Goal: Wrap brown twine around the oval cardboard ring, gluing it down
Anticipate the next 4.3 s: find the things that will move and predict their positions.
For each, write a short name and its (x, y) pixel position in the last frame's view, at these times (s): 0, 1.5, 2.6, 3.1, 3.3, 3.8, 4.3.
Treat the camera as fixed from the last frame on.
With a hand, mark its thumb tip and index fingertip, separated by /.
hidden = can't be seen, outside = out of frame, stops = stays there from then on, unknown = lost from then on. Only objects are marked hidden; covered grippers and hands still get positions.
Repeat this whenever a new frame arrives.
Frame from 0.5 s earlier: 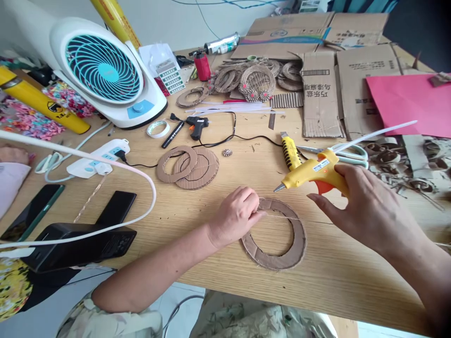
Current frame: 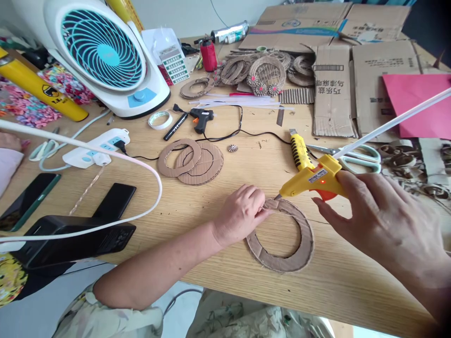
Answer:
yellow hot glue gun: (317, 178) (310, 183) (307, 183) (305, 184) (307, 185) stops
right hand: (318, 196)/(334, 176) (327, 200)/(325, 175) (326, 199)/(328, 180) (324, 200)/(325, 183) (325, 201)/(327, 182) stops

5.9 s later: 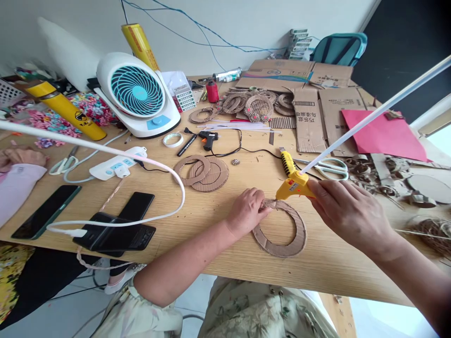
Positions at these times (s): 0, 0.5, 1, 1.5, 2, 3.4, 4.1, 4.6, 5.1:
yellow hot glue gun: (297, 185) (296, 186) (297, 186) (305, 188) (298, 168) (303, 169) stops
strand of brown twine: (282, 210) (281, 210) (281, 211) (283, 212) (292, 220) (277, 202) stops
left hand: (270, 210)/(262, 208) (270, 210)/(262, 208) (269, 211)/(262, 207) (268, 210)/(262, 207) (268, 211)/(269, 202) (266, 208)/(271, 203) (265, 209)/(272, 201) (265, 209)/(274, 202) (265, 208)/(269, 202)
right hand: (313, 197)/(308, 182) (314, 196)/(308, 184) (316, 197)/(310, 185) (323, 197)/(318, 183) (300, 178)/(306, 169) (287, 204)/(282, 208) stops

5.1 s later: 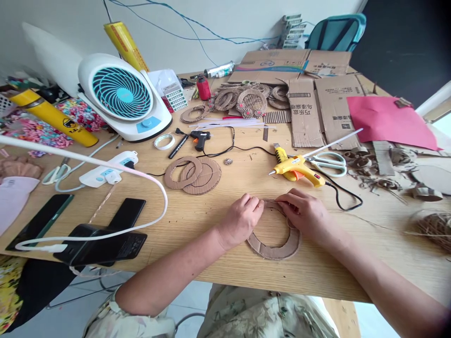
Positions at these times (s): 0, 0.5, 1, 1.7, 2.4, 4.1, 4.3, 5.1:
strand of brown twine: (271, 201) (272, 201) (271, 200) (272, 200) (282, 190) (276, 208) (277, 212) (274, 211)
left hand: (258, 210)/(264, 202) (257, 210)/(268, 201) (261, 210)/(266, 202) (258, 209)/(268, 203) (270, 207)/(285, 185) (254, 208)/(257, 212) (256, 210)/(258, 213) (260, 212)/(258, 202)
right hand: (281, 203)/(277, 206) (281, 202)/(276, 204) (281, 202)/(276, 204) (281, 204)/(274, 199) (294, 194)/(286, 195) (406, 227)/(421, 201) unknown

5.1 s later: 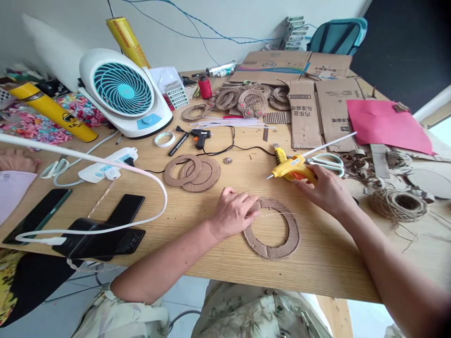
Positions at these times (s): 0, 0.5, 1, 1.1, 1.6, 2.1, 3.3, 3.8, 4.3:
yellow hot glue gun: (292, 167) (292, 176) (287, 179) (286, 179) (288, 178) (288, 179) (291, 180) stops
right hand: (293, 180)/(302, 170) (300, 191)/(307, 174) (299, 192)/(300, 176) (299, 192)/(301, 176) (302, 193)/(303, 176) (301, 195)/(300, 177) (303, 193)/(308, 177) stops

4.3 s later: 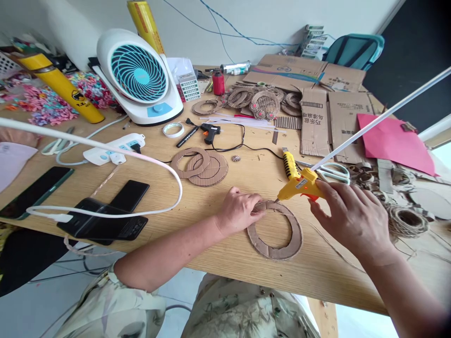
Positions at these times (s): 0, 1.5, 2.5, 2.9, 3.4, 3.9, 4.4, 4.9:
yellow hot glue gun: (303, 184) (301, 184) (314, 184) (309, 176) stops
strand of brown twine: (278, 213) (277, 213) (279, 213) (286, 217) (280, 202) (285, 209) (294, 207) (305, 202)
left hand: (264, 213)/(260, 203) (263, 212)/(259, 204) (264, 213)/(260, 205) (267, 218)/(265, 205) (276, 237)/(276, 200) (267, 212)/(272, 208) (264, 212)/(275, 207) (264, 212)/(277, 208)
right hand: (313, 198)/(318, 184) (315, 199)/(315, 183) (325, 197)/(327, 180) (313, 188)/(319, 177) (275, 204)/(273, 205) (295, 212)/(295, 215) (307, 217)/(305, 222) (328, 223)/(320, 223)

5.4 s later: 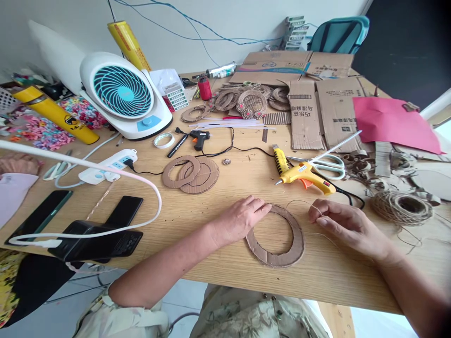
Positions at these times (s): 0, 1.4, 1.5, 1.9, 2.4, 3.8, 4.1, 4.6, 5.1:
strand of brown twine: (297, 201) (306, 198) (308, 198) (308, 214) (317, 219) (263, 213) (269, 212) (254, 214) (260, 210)
left hand: (255, 215)/(272, 208) (255, 215)/(270, 206) (255, 215)/(270, 206) (256, 215)/(271, 206) (258, 214)/(265, 210) (274, 202)/(265, 205) (275, 202)/(264, 204) (250, 203)/(260, 207) (258, 217)/(257, 208)
right hand: (318, 220)/(314, 223) (335, 218)/(328, 222) (341, 216)/(332, 222) (367, 219)/(355, 240) (376, 227)/(363, 224) (283, 233)/(259, 226) (272, 248)/(253, 239) (302, 188)/(313, 169) (300, 186)/(309, 173)

